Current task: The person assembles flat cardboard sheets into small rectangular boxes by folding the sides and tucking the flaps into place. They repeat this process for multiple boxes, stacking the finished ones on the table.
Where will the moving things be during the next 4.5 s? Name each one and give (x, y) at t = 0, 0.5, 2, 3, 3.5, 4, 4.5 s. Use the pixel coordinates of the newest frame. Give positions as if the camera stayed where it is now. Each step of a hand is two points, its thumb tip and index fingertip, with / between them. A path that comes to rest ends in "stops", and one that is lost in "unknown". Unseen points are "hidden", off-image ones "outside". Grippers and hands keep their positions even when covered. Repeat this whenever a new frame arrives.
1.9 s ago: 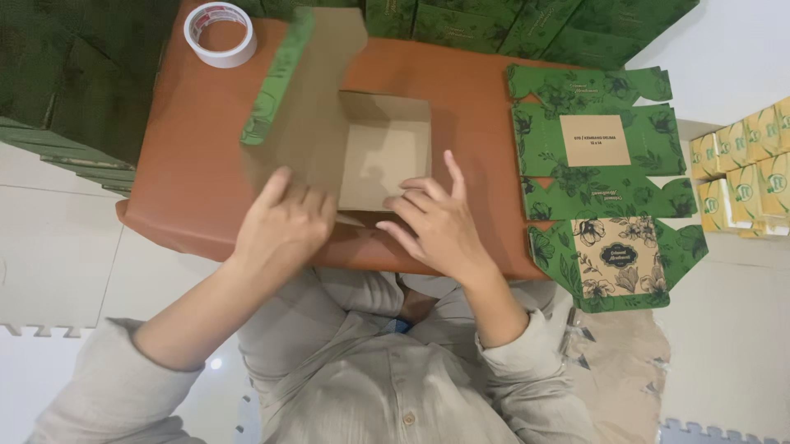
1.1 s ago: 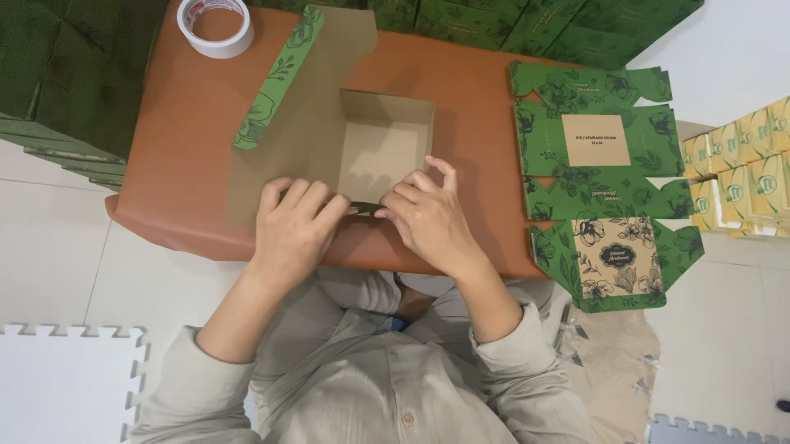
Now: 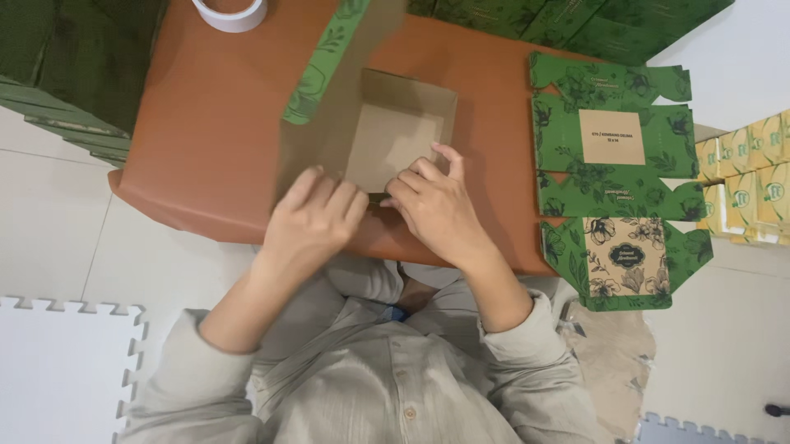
green floral cardboard box with lid: (370, 123) (367, 122) (372, 119) (389, 120) (389, 122) (397, 121) (402, 127)
left hand: (354, 190)/(347, 207) (339, 176)/(332, 187) (357, 178)/(355, 189) (387, 205)/(391, 189) (365, 197)/(346, 184) (359, 197)/(342, 194) (368, 194)/(375, 176)
right hand: (381, 196)/(396, 194) (380, 198)/(398, 193) (387, 187)/(403, 189) (388, 192)/(398, 190) (372, 197)/(370, 181) (411, 200)/(403, 159) (418, 194)/(418, 193)

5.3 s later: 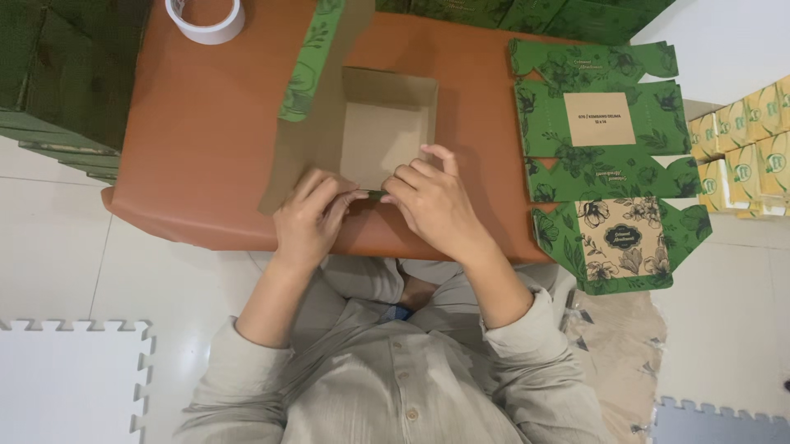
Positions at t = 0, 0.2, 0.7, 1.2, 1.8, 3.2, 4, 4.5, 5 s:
green floral cardboard box with lid: (364, 123) (372, 123) (376, 121) (375, 121) (381, 124) (338, 101) (372, 141) stops
left hand: (358, 191)/(352, 192) (362, 190)/(359, 193) (359, 189)/(354, 188) (359, 187)/(356, 189) (358, 183)/(356, 184) (334, 152)/(347, 147) (360, 249)/(357, 243) (357, 247)/(356, 248) (359, 247)/(360, 250)
right hand: (380, 196)/(390, 192) (379, 197)/(389, 192) (380, 192)/(389, 190) (380, 189)/(391, 189) (379, 193)/(389, 188) (366, 171)/(391, 87) (412, 227)/(439, 218) (376, 207)/(375, 193) (376, 207)/(381, 189)

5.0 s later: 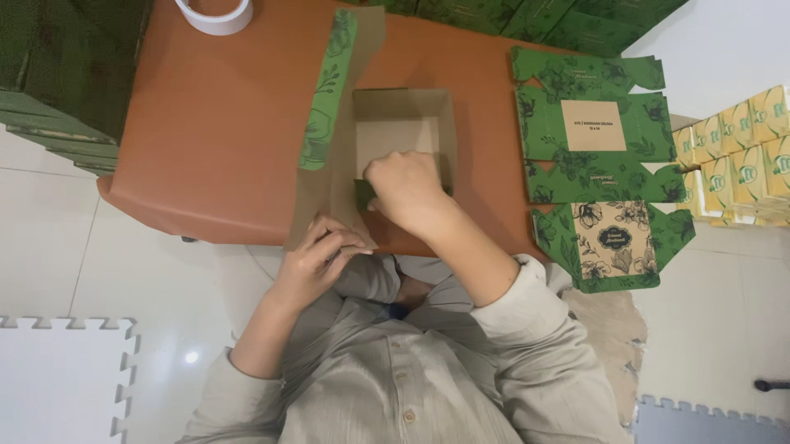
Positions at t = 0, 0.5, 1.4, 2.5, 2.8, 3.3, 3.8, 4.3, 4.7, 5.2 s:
green floral cardboard box with lid: (374, 139) (393, 136) (366, 133) (379, 134) (379, 132) (380, 132) (382, 132) (379, 131) (392, 133) (390, 134)
left hand: (364, 243)/(366, 245) (345, 202)/(351, 205) (331, 197)/(333, 189) (352, 194)/(356, 198) (362, 196)/(360, 199) (356, 203)/(350, 195) (365, 200)/(362, 206) (363, 195)/(362, 200) (375, 195)/(368, 198) (380, 197)/(368, 199)
right hand: (378, 205)/(384, 187) (389, 208)/(390, 188) (395, 210)/(385, 179) (400, 211)/(411, 208) (400, 210)/(411, 208) (390, 207)/(400, 207) (390, 211)/(402, 208) (390, 209)/(403, 206) (396, 212)/(406, 205) (397, 208)/(406, 206)

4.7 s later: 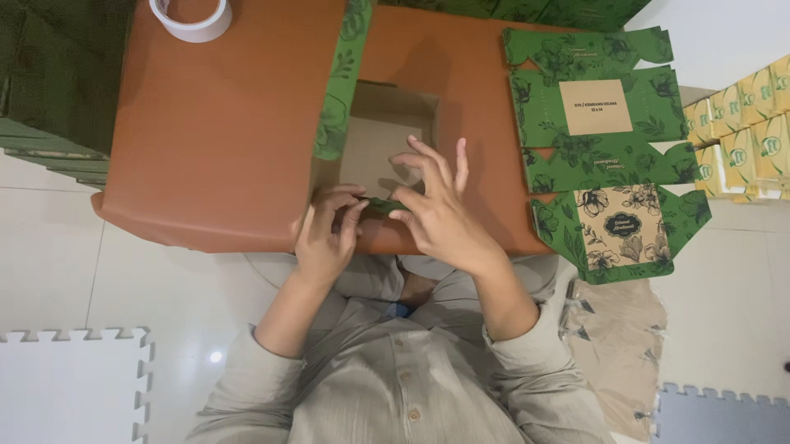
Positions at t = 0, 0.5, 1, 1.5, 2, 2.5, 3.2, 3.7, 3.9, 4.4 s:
green floral cardboard box with lid: (375, 132) (374, 133) (382, 134) (382, 132) (386, 136) (384, 140) (389, 121) (397, 145) (396, 153) (393, 152)
left hand: (363, 197)/(356, 201) (369, 199)/(357, 201) (372, 202)/(357, 198) (362, 209)/(359, 220) (346, 203)/(356, 188) (325, 233)/(327, 223) (315, 118)/(293, 72) (344, 174)/(333, 116) (350, 199)/(344, 128) (358, 204)/(365, 179)
right hand: (388, 213)/(398, 205) (388, 208)/(398, 206) (391, 206)/(401, 198) (394, 203)/(403, 204) (393, 200)/(400, 205) (407, 212)/(416, 182) (449, 95)/(462, 112) (442, 160)/(440, 103) (432, 196)/(439, 121) (443, 188)/(435, 155)

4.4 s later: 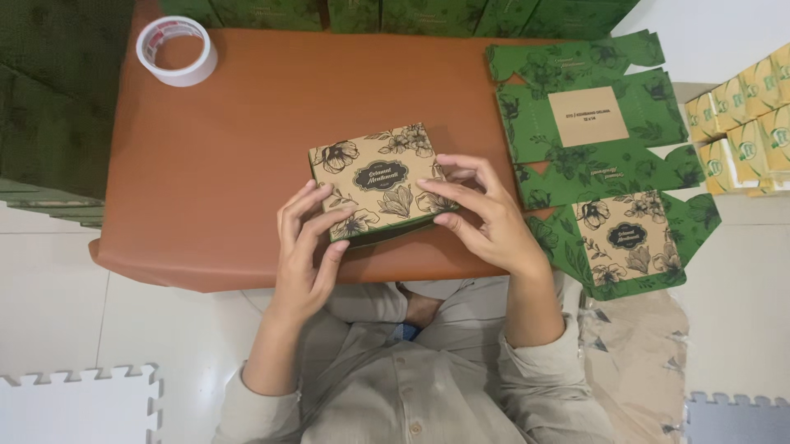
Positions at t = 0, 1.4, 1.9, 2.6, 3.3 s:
green floral cardboard box with lid: (379, 183) (379, 183) (377, 192) (372, 242) (675, 35)
left hand: (346, 239)/(351, 213) (349, 242)/(342, 239) (351, 261)/(311, 204) (318, 230)/(328, 173) (338, 244)/(350, 204)
right hand: (433, 216)/(421, 183) (432, 221)/(418, 195) (415, 247)/(425, 210) (435, 259)/(422, 252) (638, 124)/(768, 90)

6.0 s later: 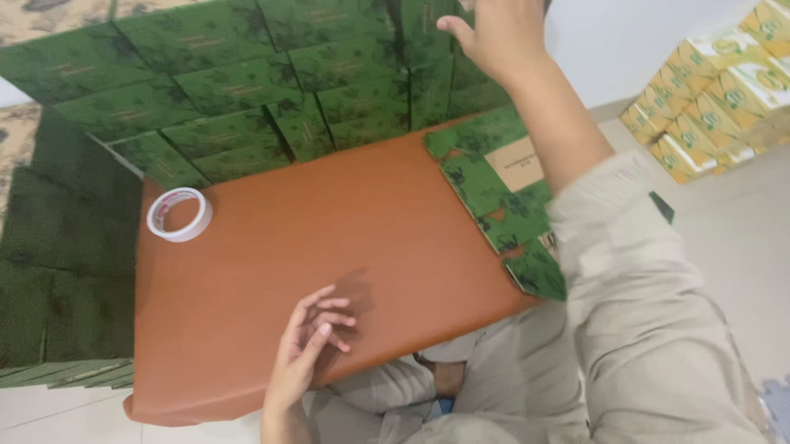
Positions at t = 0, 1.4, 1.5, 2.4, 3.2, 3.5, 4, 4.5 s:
flat green floral cardboard sheet: (531, 197) (554, 196) (556, 198) (371, 257) (372, 277) (370, 272) (375, 270) (371, 263)
left hand: (327, 324)/(332, 291) (327, 328)/(334, 298) (326, 327)/(333, 299) (278, 316)/(269, 304) (300, 333)/(279, 297) (334, 348)/(328, 341) (327, 331)/(311, 310) (319, 333)/(314, 313)
right hand: (442, 22)/(474, 14) (518, 237)/(516, 235) (525, 233)/(523, 232) (747, 126)/(725, 104) (398, 345)/(362, 330) (374, 316)/(365, 308) (327, 381)/(326, 330) (387, 348)/(384, 307)

